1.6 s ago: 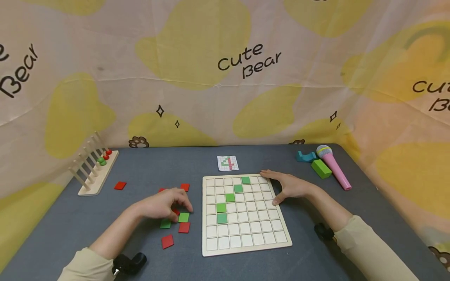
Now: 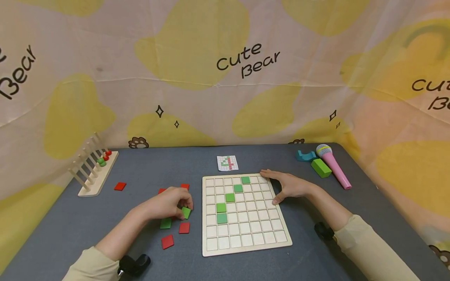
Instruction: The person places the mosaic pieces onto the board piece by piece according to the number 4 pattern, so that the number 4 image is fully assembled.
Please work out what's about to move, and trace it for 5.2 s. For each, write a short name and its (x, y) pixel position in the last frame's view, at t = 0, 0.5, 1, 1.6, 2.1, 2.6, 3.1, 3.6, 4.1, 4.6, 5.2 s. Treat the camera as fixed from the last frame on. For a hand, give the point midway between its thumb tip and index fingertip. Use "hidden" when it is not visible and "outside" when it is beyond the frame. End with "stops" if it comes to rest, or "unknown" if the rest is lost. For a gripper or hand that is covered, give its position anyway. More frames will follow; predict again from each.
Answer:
lime green square tile: (186, 212) (200, 206) (221, 207) (233, 215) stops
left hand: (185, 215) (198, 207) (220, 207) (232, 215) (233, 217) (232, 217) (231, 214) (214, 197) (183, 190) (168, 213) (165, 224)

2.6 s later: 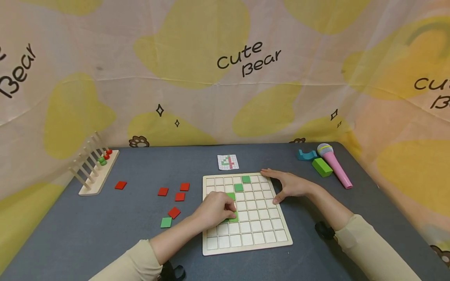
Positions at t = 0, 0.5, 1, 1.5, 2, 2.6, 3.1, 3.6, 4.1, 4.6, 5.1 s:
mint green square tile: (166, 222) (166, 222) (166, 222) (166, 222) (166, 222) (166, 222) (166, 222) (164, 222) (164, 220) (185, 208) (212, 203)
left hand: (233, 216) (232, 213) (214, 196) (183, 189) (168, 212) (165, 223) (164, 225) (161, 225) (163, 220) (183, 207) (211, 202)

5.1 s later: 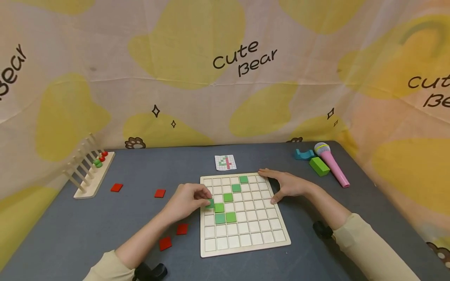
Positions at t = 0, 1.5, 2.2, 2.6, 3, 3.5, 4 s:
mint green square tile: (210, 204) (242, 216) stops
left hand: (208, 203) (240, 214) (240, 216) (235, 207) (200, 181) (137, 172) (116, 183)

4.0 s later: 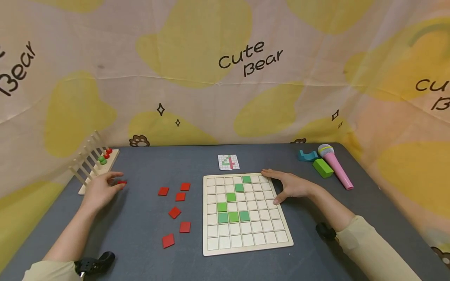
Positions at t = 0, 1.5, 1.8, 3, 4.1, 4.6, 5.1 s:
red square tile: (122, 183) (128, 179) (144, 177) (214, 181) (248, 182) (249, 187) (249, 188)
left hand: (120, 180) (128, 181) (144, 178) (213, 181) (246, 180) (247, 185) (247, 187)

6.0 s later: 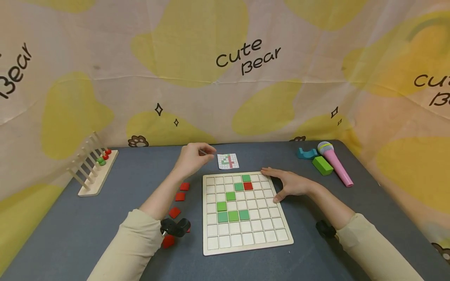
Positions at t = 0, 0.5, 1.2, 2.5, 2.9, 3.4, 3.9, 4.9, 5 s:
red square tile: (185, 187) (185, 187) (185, 187) (183, 184) (191, 176) (214, 174) (236, 181) (250, 193) (250, 194)
left hand: (212, 155) (188, 166) (181, 184) (180, 183) (189, 176) (213, 174) (234, 180) (248, 191) (249, 192)

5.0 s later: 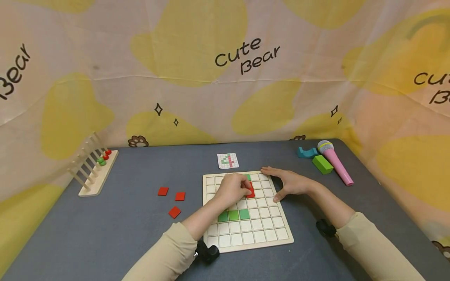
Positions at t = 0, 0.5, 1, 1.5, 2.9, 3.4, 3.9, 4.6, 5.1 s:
left hand: (249, 192) (248, 193) (249, 193) (235, 179) (162, 185) (162, 191) (163, 192) (162, 192) (164, 187)

